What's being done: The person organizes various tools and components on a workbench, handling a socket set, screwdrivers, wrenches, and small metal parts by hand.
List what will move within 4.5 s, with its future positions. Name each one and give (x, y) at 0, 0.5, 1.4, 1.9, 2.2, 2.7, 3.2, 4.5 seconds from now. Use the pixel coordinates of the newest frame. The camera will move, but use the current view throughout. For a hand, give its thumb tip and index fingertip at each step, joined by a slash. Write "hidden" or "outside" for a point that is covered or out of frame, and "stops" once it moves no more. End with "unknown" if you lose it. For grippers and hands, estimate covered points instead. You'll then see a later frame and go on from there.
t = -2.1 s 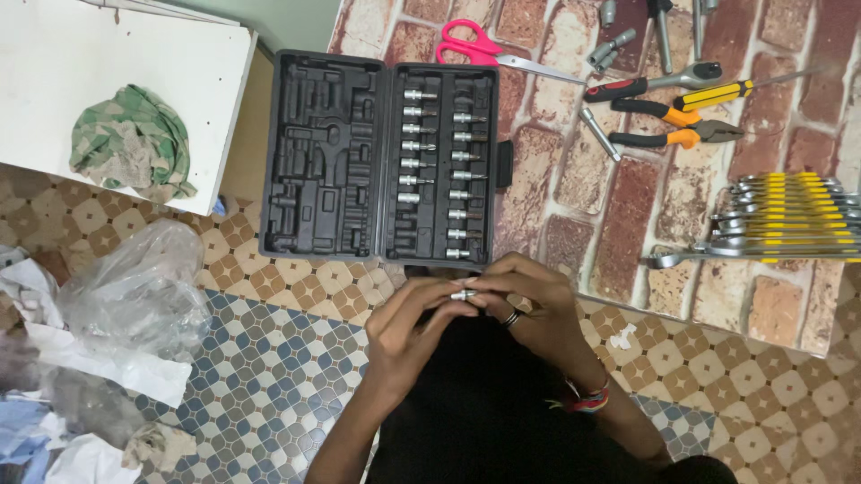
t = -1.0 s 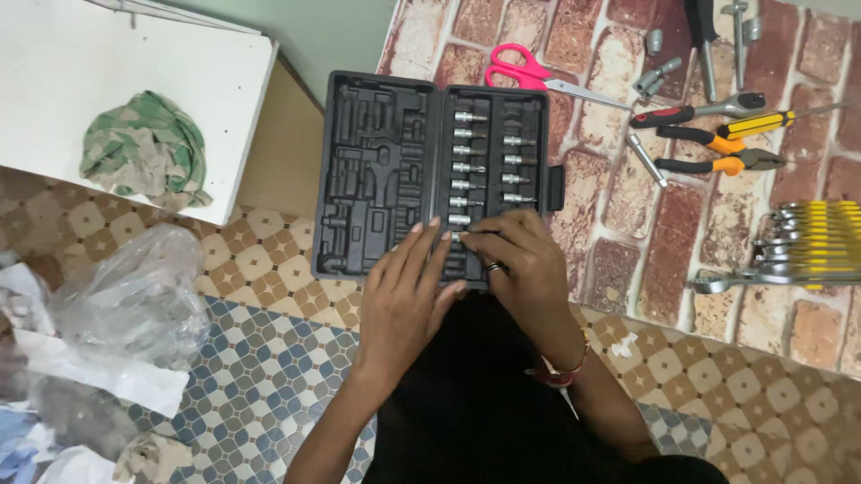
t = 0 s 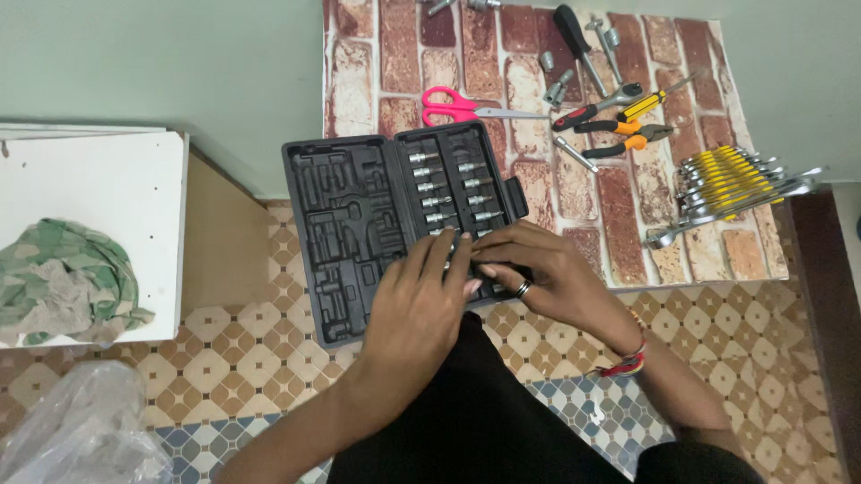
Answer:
chrome bit socket: hidden (488, 13) (515, 44) (627, 165) (633, 241) (434, 277) (424, 278) (454, 267)
chrome bit socket: hidden hidden hidden hidden (487, 50) (416, 289) hidden (487, 311)
left hand: (473, 285)/(461, 241) (420, 13)/(421, 11) (381, 22)/(387, 17) (422, 41)/(428, 33) (476, 63)/(479, 44) (401, 293)/(404, 276) (405, 315)/(416, 297) (472, 327)/(471, 313)
right hand: (486, 273)/(476, 257) (501, 31)/(500, 22) (518, 52)/(506, 48) (618, 171)/(610, 162) (629, 241)/(633, 225) (441, 290)/(436, 279) (441, 332)/(437, 283) (497, 325)/(494, 311)

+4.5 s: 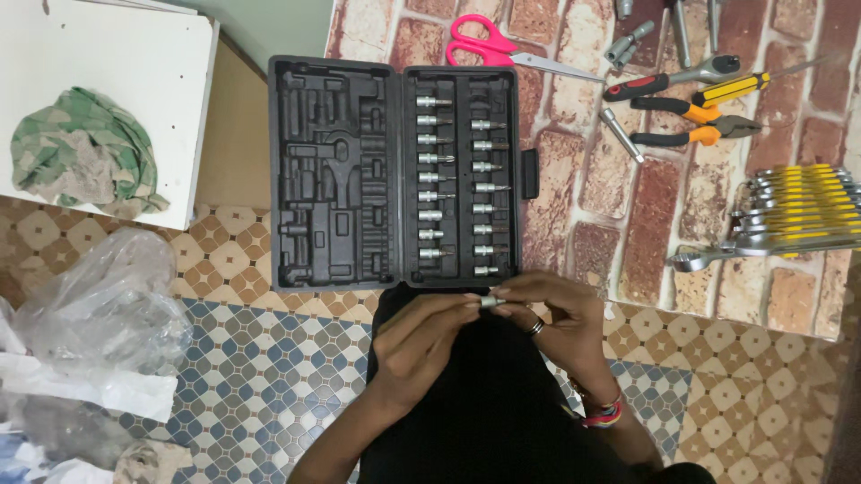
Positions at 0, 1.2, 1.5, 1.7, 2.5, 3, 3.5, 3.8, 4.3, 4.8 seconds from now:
chrome bit socket: (488, 301) (441, 269) (427, 270) (421, 269) (451, 267) stops
small chrome socket: (626, 56) (626, 56) (626, 56) (626, 56) hidden hidden hidden (567, 363) (485, 249) (487, 232)
short chrome extension bar: (622, 46) (622, 46) (622, 46) (622, 46) (622, 46) (655, 21) (665, 93) (671, 138) (681, 216) (580, 138)
left hand: (467, 314)/(469, 300) (424, 279)/(432, 264) (401, 280)/(418, 266) (414, 283)/(411, 258) (636, 78)/(641, 44) (621, 38)/(628, 9) (566, 219)/(578, 211) (555, 375)/(540, 369) (487, 260)/(486, 239) (485, 244)/(491, 227)
right hand: (500, 311)/(500, 295) (459, 287)/(448, 272) (456, 293)/(453, 274) (465, 293)/(462, 284) (679, 84)/(680, 62) (672, 29)/outside (658, 236)/(642, 217) (634, 323)/(632, 323) (662, 222)/(645, 211) (589, 161)/(574, 133)

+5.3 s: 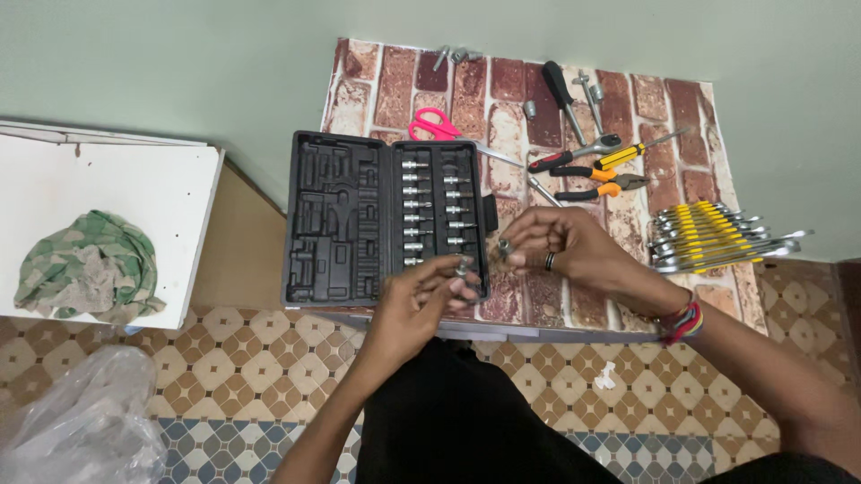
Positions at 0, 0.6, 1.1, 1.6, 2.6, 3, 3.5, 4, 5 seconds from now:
small chrome socket: (463, 268) (491, 301) (514, 313) (519, 305) (530, 235) (521, 235) (511, 234) (499, 234) (499, 234)
short chrome extension bar: (504, 247) (518, 293) (538, 307) (568, 301) (598, 194) (555, 210) stops
long chrome extension bar: (545, 192) (545, 192) (545, 192) (545, 192) (545, 192) (545, 192) (562, 200) (539, 258) (545, 291)
left hand: (460, 281)/(469, 259) (488, 311)/(501, 284) (492, 321)/(517, 296) (514, 309)/(524, 290) (521, 282)/(529, 260) (484, 276)/(489, 258) (482, 280)/(488, 263) (501, 295)/(501, 272) (534, 311)/(535, 291)
right hand: (514, 260)/(502, 245) (538, 298)/(511, 287) (566, 320)/(534, 307) (559, 304)/(556, 298) (545, 203)/(546, 191) (543, 193)/(542, 194) (562, 224)/(549, 190) (536, 280)/(534, 266) (585, 125)/(582, 124)

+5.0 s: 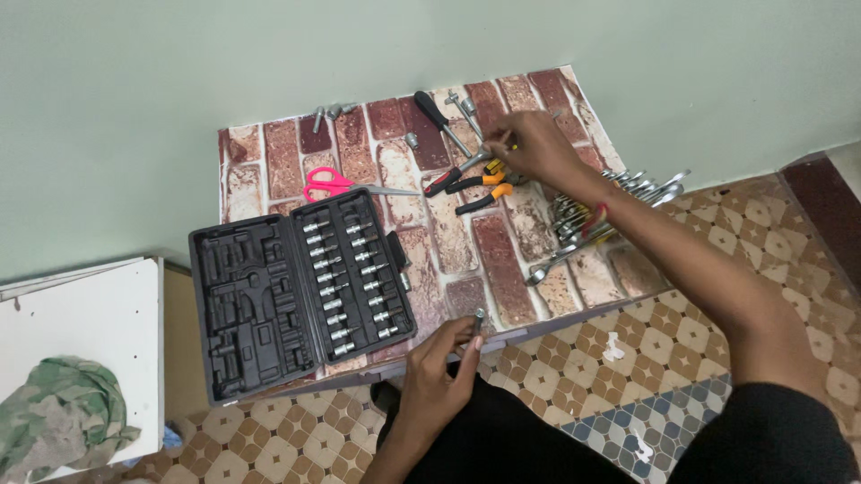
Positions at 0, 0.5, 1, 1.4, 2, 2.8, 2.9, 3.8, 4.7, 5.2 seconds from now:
long chrome extension bar: (478, 323) (474, 336) (483, 305) (495, 300) (534, 311) (536, 321) (535, 325) (512, 339) (468, 432) outside
chrome sliding T-handle bar: (465, 117) (461, 115) (562, 189) (605, 323) (564, 311) (560, 332) (558, 338) (542, 375) (506, 457) outside
left hand: (481, 340)/(476, 320) (477, 349)/(471, 337) (479, 325)/(488, 312) (477, 323)/(477, 308) (491, 339)/(503, 328) (483, 354)/(498, 335) (489, 352)/(496, 339) (493, 355)/(499, 342) (452, 420)/(454, 405) outside
right hand: (489, 145)/(486, 144) (452, 94)/(454, 89) (576, 153)/(565, 143) (593, 310)/(583, 301) (541, 342)/(537, 324) (538, 364)/(540, 342) (536, 366)/(537, 346) (525, 358)/(518, 344) (498, 400)/(487, 390) outside

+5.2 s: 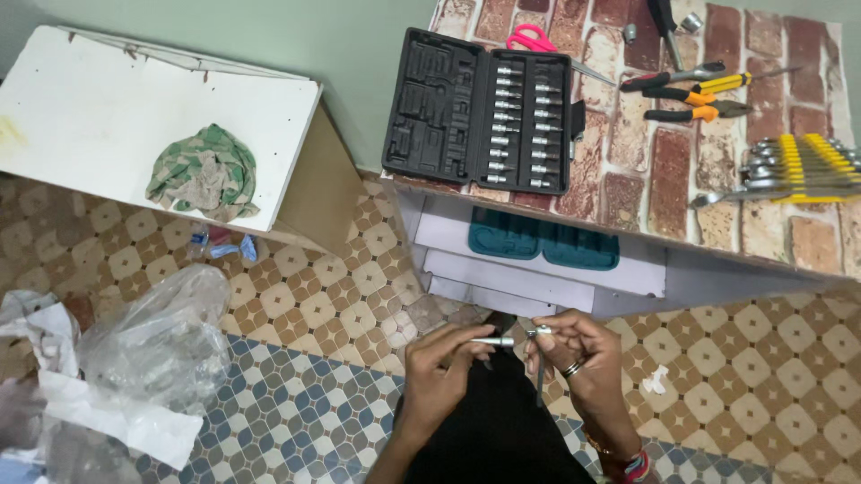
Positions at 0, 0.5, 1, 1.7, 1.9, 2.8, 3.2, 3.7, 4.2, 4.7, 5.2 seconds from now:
black plastic socket set case: (478, 113) (478, 113) (478, 113) (478, 113) (478, 113) (478, 113) (478, 113) (492, 100) (528, 92) (494, 78) (486, 79)
long chrome extension bar: (492, 342) (458, 372) (553, 333) (605, 298) (579, 273) (429, 115) (518, 181) (502, 180) (478, 106) (442, 89) (424, 92)
chrome sliding T-handle bar: (540, 367) (496, 396) (579, 346) (620, 297) (598, 278) (552, 208) (551, 220) (547, 214) (505, 124) hidden hidden
left hand: (481, 342)/(487, 325) (448, 373)/(453, 362) (538, 341)/(555, 328) (581, 300)/(602, 285) (557, 275)/(574, 256) (403, 108)/(419, 83) (492, 168)/(503, 154) (404, 103)/(396, 87) (441, 132)/(441, 104) (432, 140)/(422, 64) (418, 142)/(416, 70)
right hand: (542, 336)/(535, 327) (499, 373)/(493, 356) (583, 336)/(574, 328) (628, 301)/(608, 285) (607, 277)/(591, 263) (568, 185)/(566, 180) (531, 182)/(523, 179) (520, 175)/(527, 176) (479, 107)/(493, 106) (429, 106)/(436, 97) (427, 122)/(418, 103)

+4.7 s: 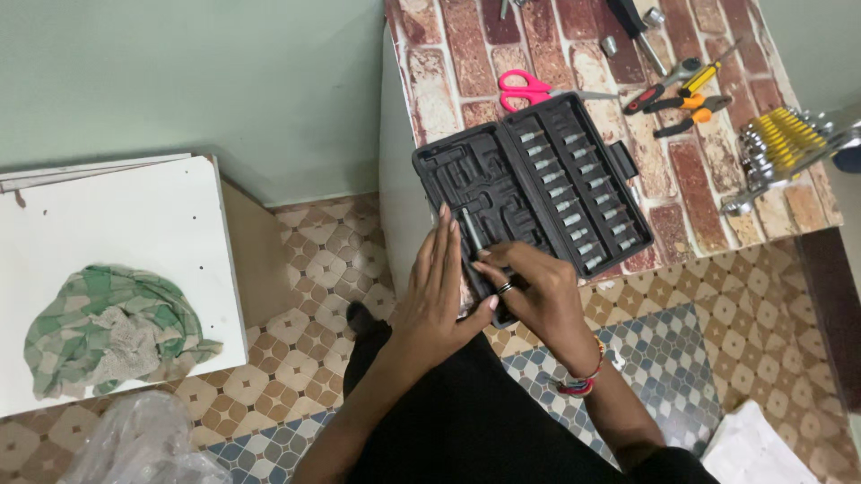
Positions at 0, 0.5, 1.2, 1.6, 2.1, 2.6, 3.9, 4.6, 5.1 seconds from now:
black plastic socket set case: (531, 206) (530, 216) (554, 219) (553, 217) (556, 217) (556, 217) (556, 217) (546, 217) (545, 224)
long chrome extension bar: (472, 231) (451, 242) (469, 247) stops
chrome sliding T-handle bar: hidden hidden hidden (589, 329) (606, 333) (597, 342) (556, 323) (519, 233) (471, 238)
left hand: (492, 297)/(448, 221) (486, 313)/(444, 230) (501, 317)/(469, 239) (498, 313)/(445, 238) (572, 368)/(574, 349) (570, 381)/(563, 362) (499, 329)/(500, 321) (446, 185)/(442, 158) (449, 193)/(448, 170)
right hand: (481, 270)/(484, 256) (490, 291)/(471, 275) (511, 300)/(483, 275) (550, 291)/(538, 286) (630, 314)/(622, 296) (621, 328)/(615, 304) (597, 326)/(603, 312) (542, 277)/(551, 273) (495, 287)/(488, 276)

